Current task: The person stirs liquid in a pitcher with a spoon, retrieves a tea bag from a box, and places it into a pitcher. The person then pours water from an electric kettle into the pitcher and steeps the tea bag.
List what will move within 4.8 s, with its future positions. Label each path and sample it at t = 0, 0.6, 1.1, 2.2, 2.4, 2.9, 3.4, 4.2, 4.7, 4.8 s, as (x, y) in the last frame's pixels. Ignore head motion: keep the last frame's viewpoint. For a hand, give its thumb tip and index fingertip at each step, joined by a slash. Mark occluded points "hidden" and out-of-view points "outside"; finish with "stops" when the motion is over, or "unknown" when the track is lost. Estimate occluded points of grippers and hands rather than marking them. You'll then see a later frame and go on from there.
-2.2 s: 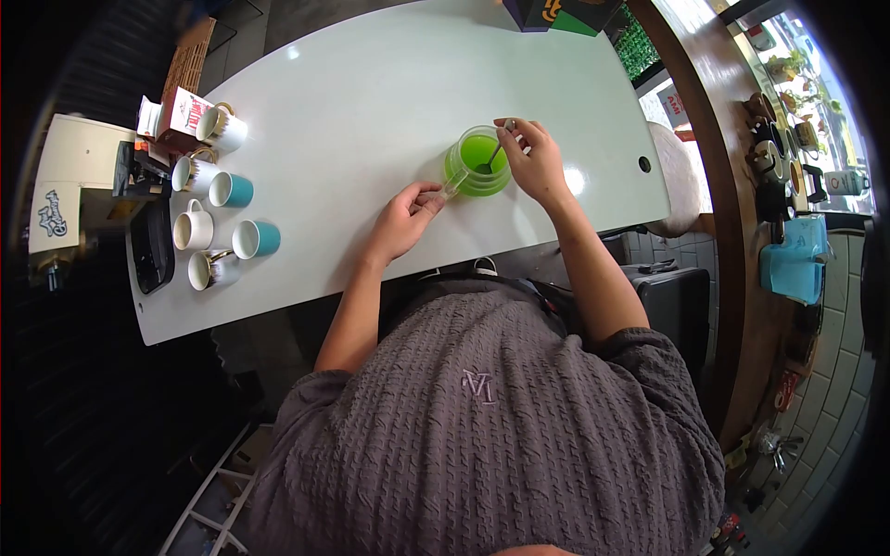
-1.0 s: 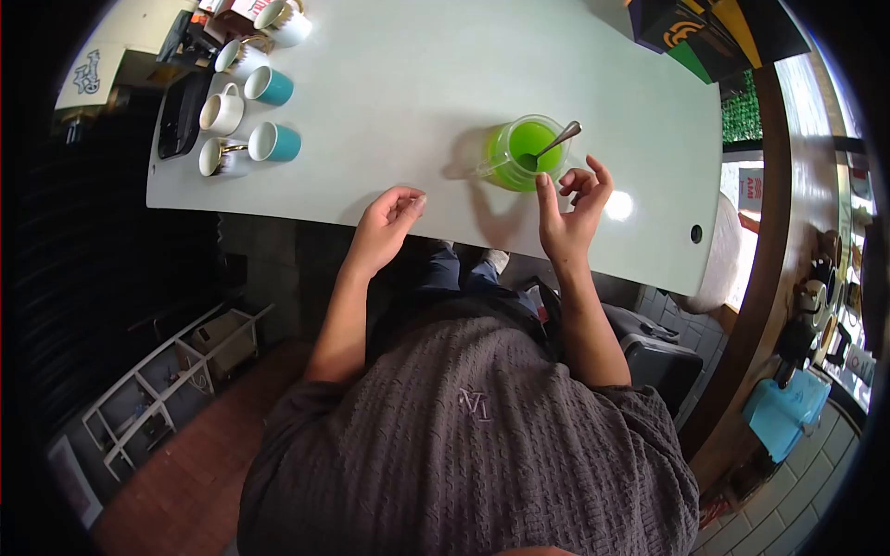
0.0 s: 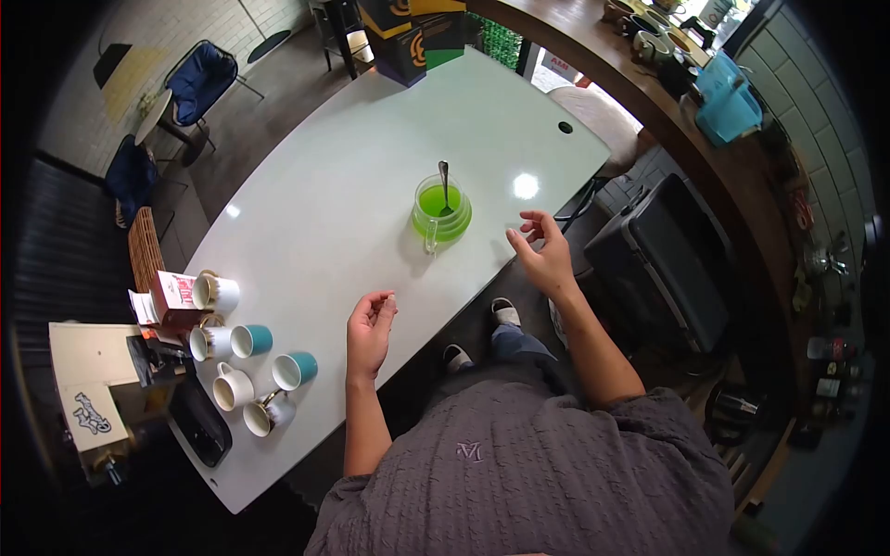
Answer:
white mug with tea-stained inside: (679, 58) (679, 58) (679, 58) (684, 56) (684, 55) (692, 35) outside (833, 334) (791, 446) (788, 448)
left hand: (391, 299)/(393, 295) (521, 219)/(518, 214) (656, 92)/(649, 91) (689, 65)/(674, 41) (688, 64)/(674, 42) (703, 43)/(689, 22) (718, 1)/outside (834, 336)/(850, 304) (786, 450)/(803, 439) (783, 450)/(802, 441)
right hand: (509, 234)/(522, 217) (654, 195)/(655, 192) (748, 171)/(751, 170) (741, 171)/(745, 173) (741, 171)/(745, 174) (742, 172)/(746, 176) (749, 181)/(751, 183) (761, 413)/(761, 413) (752, 466)/(766, 463) (737, 473)/(747, 481)

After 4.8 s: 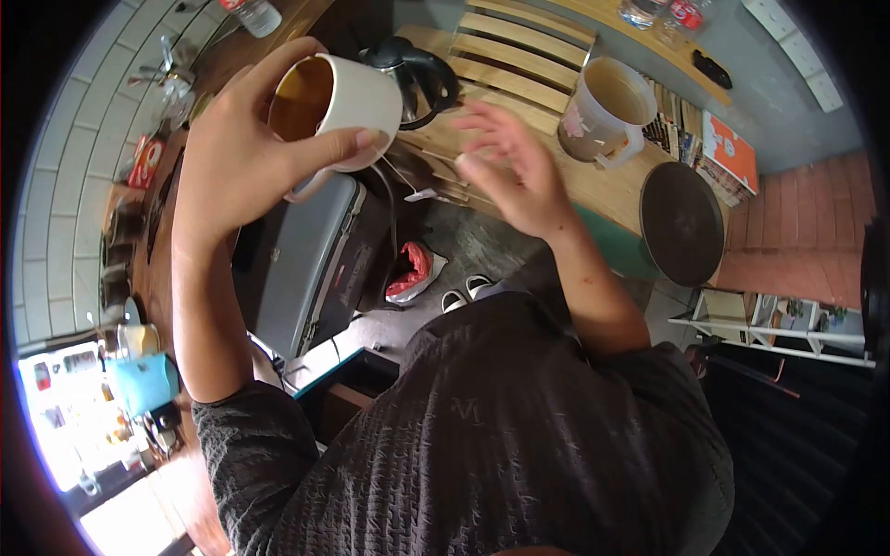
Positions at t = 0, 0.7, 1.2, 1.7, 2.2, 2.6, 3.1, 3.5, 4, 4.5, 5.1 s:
white mug with tea-stained inside: (338, 111) (502, 33) (525, 41) (473, 63) (244, 171) (169, 210) (174, 198) stops
translucent plastic pitcher: (606, 113) (614, 104) (629, 98) (630, 101) (569, 58) stops
left hand: (349, 134)/(312, 54) (516, 48)/(477, 1) (539, 57)/(491, 11) (498, 74)/(427, 34) (257, 169)/(207, 153) (173, 202)/(142, 199) (177, 188)/(151, 189) (179, 185)/(157, 189) (182, 185)/(157, 192) (182, 189)/(149, 196) (176, 216)/(147, 229)
right hand: (468, 162)/(477, 102) (629, 126)/(624, 136) (652, 125)/(648, 132) (654, 126)/(667, 130) (479, 106)/(483, 75) (416, 75)/(392, 36) (423, 66)/(386, 45) (418, 68)/(389, 38) (412, 62)/(404, 27) (420, 61)/(380, 34) (396, 54)/(374, 26)

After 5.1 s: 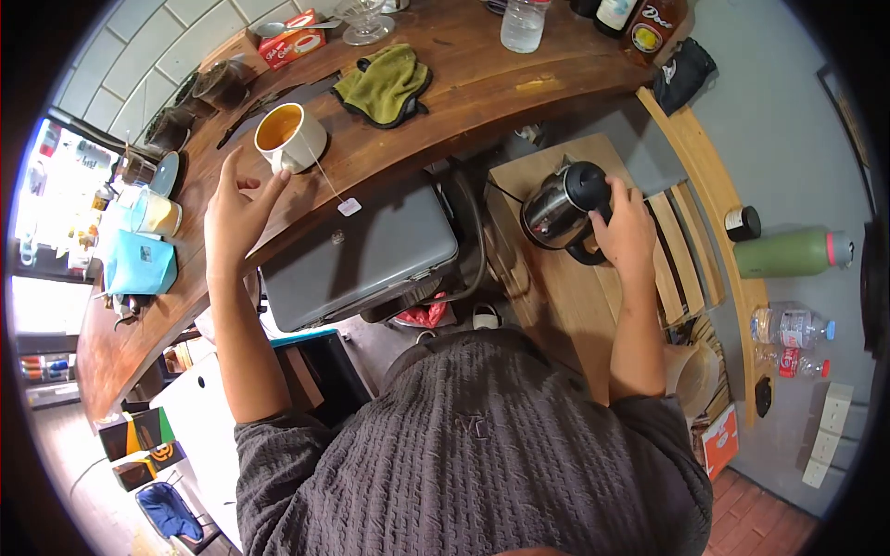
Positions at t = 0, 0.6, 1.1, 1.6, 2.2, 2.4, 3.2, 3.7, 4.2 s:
steel and black electric kettle: (567, 207) (530, 219) stops
long metal spoon: (309, 25) (309, 25) (309, 25) (309, 25) (309, 25) (309, 25) (302, 26) (299, 26) outside
left hand: (283, 177)/(241, 150) (218, 247)/(215, 244) (209, 290)/(203, 283) (219, 293)/(214, 285) (217, 295)/(213, 287) (221, 286)/(218, 277) (205, 221)/(210, 230) stops
right hand: (599, 214)/(610, 174) (468, 169)/(470, 156) (305, 166)/(318, 154) (238, 72)/(240, 83) (306, 84)/(316, 80) (326, 86)/(339, 77) (298, 42)/(305, 25) (311, 30)/(308, 18) outside

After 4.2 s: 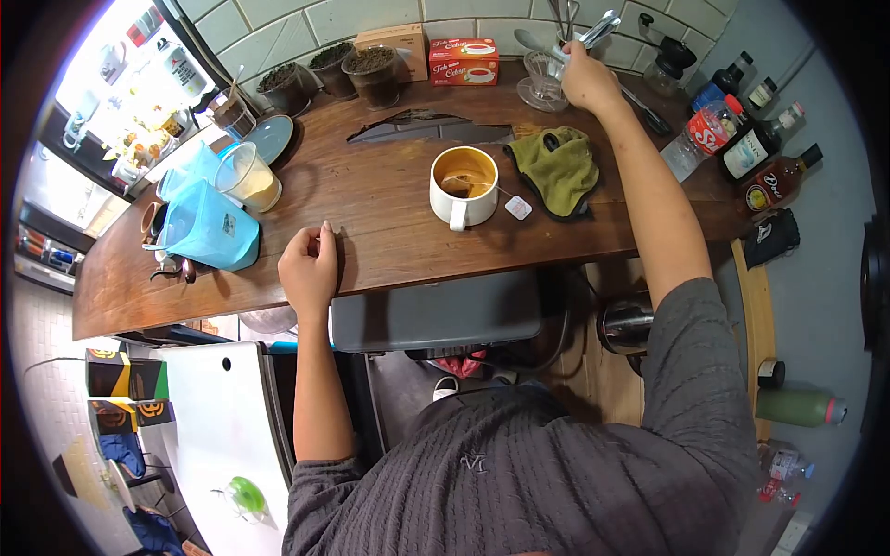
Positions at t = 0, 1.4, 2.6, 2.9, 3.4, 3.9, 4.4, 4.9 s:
red tea box: (463, 63) (458, 60) (337, 248) (340, 245) (340, 246) (342, 248) (335, 260) (337, 248)
left hand: (326, 225)/(324, 238) (323, 224)/(322, 238) (303, 261)/(304, 243) (307, 261)/(304, 245) (301, 268)/(301, 242) (308, 290)/(311, 257) (298, 259)/(299, 241) (300, 237)/(300, 219)
right hand: (566, 68)/(568, 52) (471, 83)/(469, 41) (359, 273)/(331, 208) (377, 269)/(395, 223) (365, 268)/(388, 229) (356, 253)/(378, 233) (361, 251)/(357, 227) (357, 231)/(367, 217)

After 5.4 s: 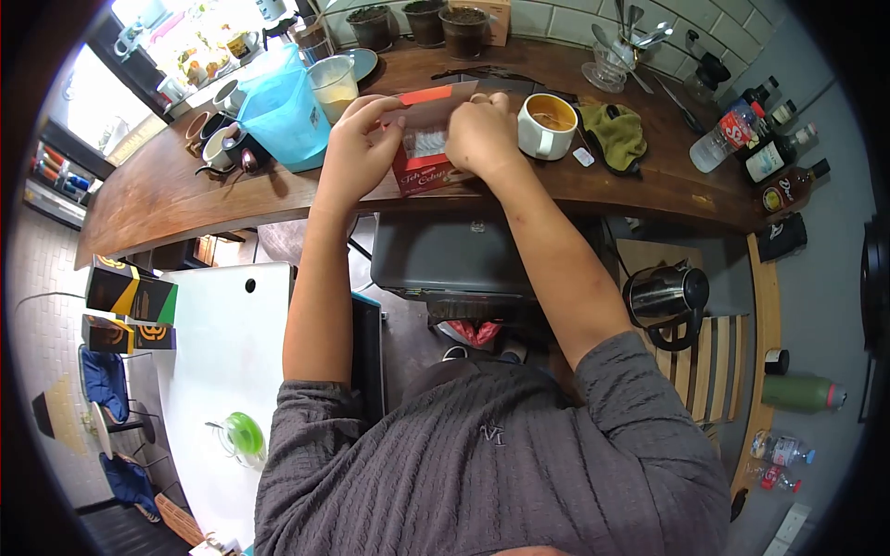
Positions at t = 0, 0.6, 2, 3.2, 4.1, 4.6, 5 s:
dry white tea bag with tag: hidden hidden (527, 131) (525, 144) (535, 193) (538, 193) (526, 201)
left hand: (395, 120)/(396, 102) (398, 123)/(397, 102) (423, 160)/(401, 168) (442, 173)/(450, 151) (522, 193)/(524, 160) (516, 177)/(512, 160) (497, 163)/(492, 146)
right hand: (455, 138)/(462, 129) (456, 138)/(460, 129) (553, 119)/(549, 126) (551, 132)/(542, 140) (560, 186)/(559, 190) (557, 186)/(563, 188) (554, 193)/(561, 197)

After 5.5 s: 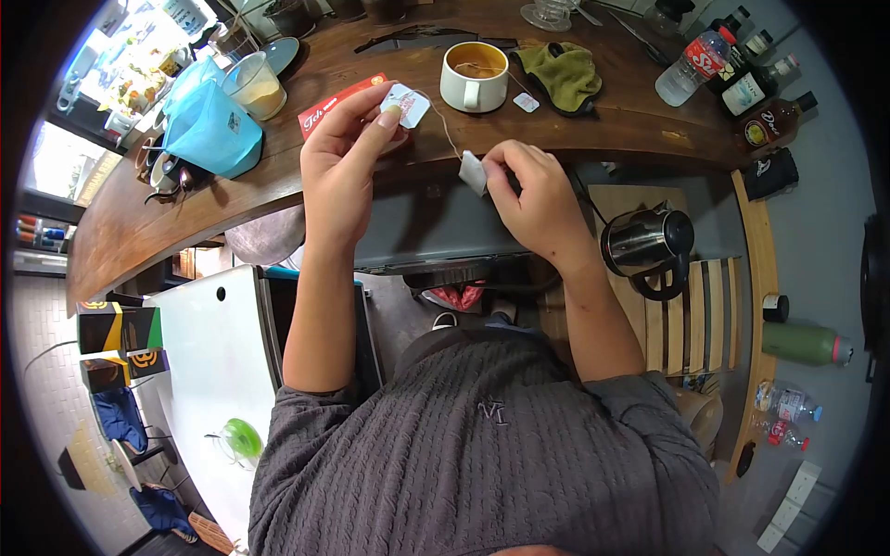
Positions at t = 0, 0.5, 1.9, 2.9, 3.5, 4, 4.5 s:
steel and black electric kettle: (647, 246) (647, 246) (685, 240) (678, 524) (697, 532) (706, 508) (717, 503)
dry white tea bag with tag: (473, 172) (545, 219) (588, 225) (707, 440) (701, 433) (709, 423) (711, 421)
left hand: (386, 115)/(386, 87) (538, 156)/(550, 130) (576, 172)/(572, 163) (740, 422)/(742, 415) (727, 400)/(724, 394) stops
right hand: (493, 165)/(497, 165) (601, 220)/(605, 213) (685, 271)/(687, 277) outside outside (693, 551)/(686, 543) (704, 537)/(703, 536)

